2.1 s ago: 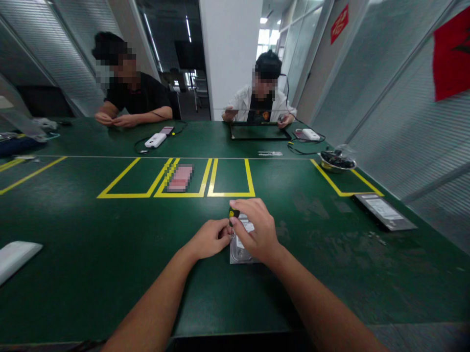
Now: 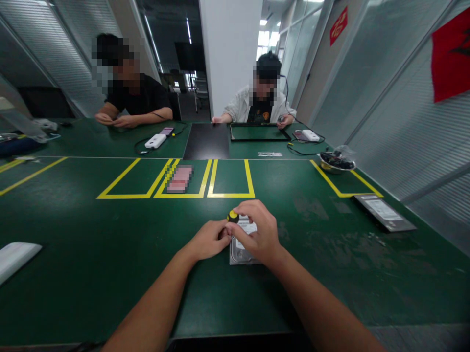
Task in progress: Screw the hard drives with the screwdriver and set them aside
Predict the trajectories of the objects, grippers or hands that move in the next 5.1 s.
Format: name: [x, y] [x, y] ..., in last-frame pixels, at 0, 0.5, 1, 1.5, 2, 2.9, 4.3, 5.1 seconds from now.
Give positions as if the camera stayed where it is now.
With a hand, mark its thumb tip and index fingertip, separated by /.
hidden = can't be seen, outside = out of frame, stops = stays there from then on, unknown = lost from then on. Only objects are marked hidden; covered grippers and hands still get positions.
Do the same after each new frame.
black and yellow screwdriver: [233, 219] [234, 217] [232, 218] [233, 216] [239, 213] [329, 233] [264, 217] [242, 214]
right hand: [231, 225]/[233, 213] [233, 223]/[235, 212] [237, 221]/[230, 207] [233, 223]/[231, 207] [241, 216]/[239, 201] [338, 234]/[358, 219] [273, 213]/[277, 196] [245, 210]/[245, 199]

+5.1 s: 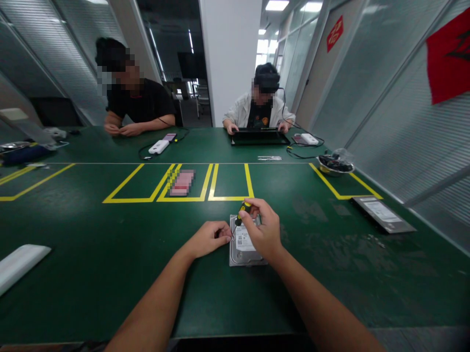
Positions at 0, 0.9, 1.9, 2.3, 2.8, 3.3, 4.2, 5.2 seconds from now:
black and yellow screwdriver: [241, 216] [230, 217] stops
right hand: [244, 212]/[244, 202] [225, 221]/[225, 210] [226, 218]/[225, 212] [233, 217]/[227, 208] [229, 223]/[224, 206] [230, 221]/[225, 208] [234, 218]/[228, 206] [228, 223]/[224, 208]

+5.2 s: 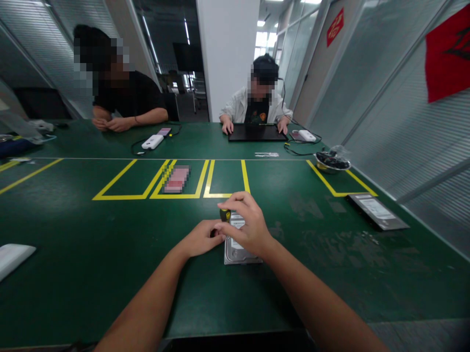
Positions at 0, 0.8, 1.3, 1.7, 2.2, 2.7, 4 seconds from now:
right hand: [222, 222]/[218, 206] [221, 223]/[218, 206] [222, 221]/[218, 203] [228, 216]/[219, 205] [230, 216]/[219, 203] [229, 213]/[225, 207] [224, 217]/[224, 210]

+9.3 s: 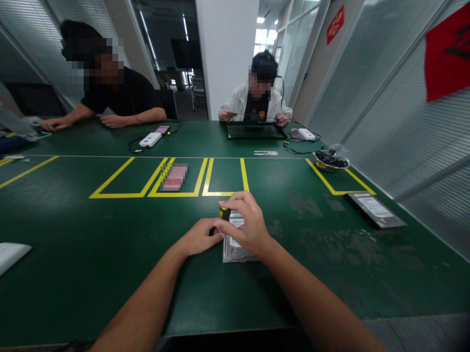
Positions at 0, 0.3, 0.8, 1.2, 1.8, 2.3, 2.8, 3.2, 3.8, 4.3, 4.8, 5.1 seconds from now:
right hand: [219, 220]/[219, 204] [226, 215]/[218, 205] [226, 215]/[218, 204] [227, 214]/[218, 205] [226, 214]/[220, 203] [223, 217]/[218, 204] [223, 217]/[219, 203] [227, 214]/[219, 202] [231, 213]/[219, 200] [226, 216]/[219, 203] [229, 215]/[221, 203] [226, 217]/[223, 205]

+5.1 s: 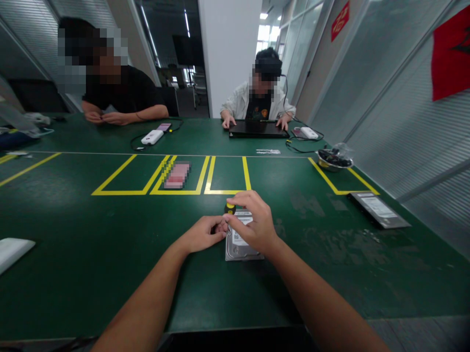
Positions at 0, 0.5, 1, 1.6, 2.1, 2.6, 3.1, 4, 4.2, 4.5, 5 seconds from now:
black and yellow screwdriver: [229, 210] [227, 211] [227, 209] [229, 207] [311, 204] [298, 218] stops
right hand: [229, 215]/[226, 203] [231, 214]/[223, 202] [221, 212]/[227, 202] [220, 206]/[231, 199] [305, 199]/[314, 202] [297, 222]/[300, 220] [297, 223]/[300, 218] [366, 233]/[363, 230] [362, 233]/[359, 233] [367, 233]/[363, 234] [370, 233]/[368, 235]

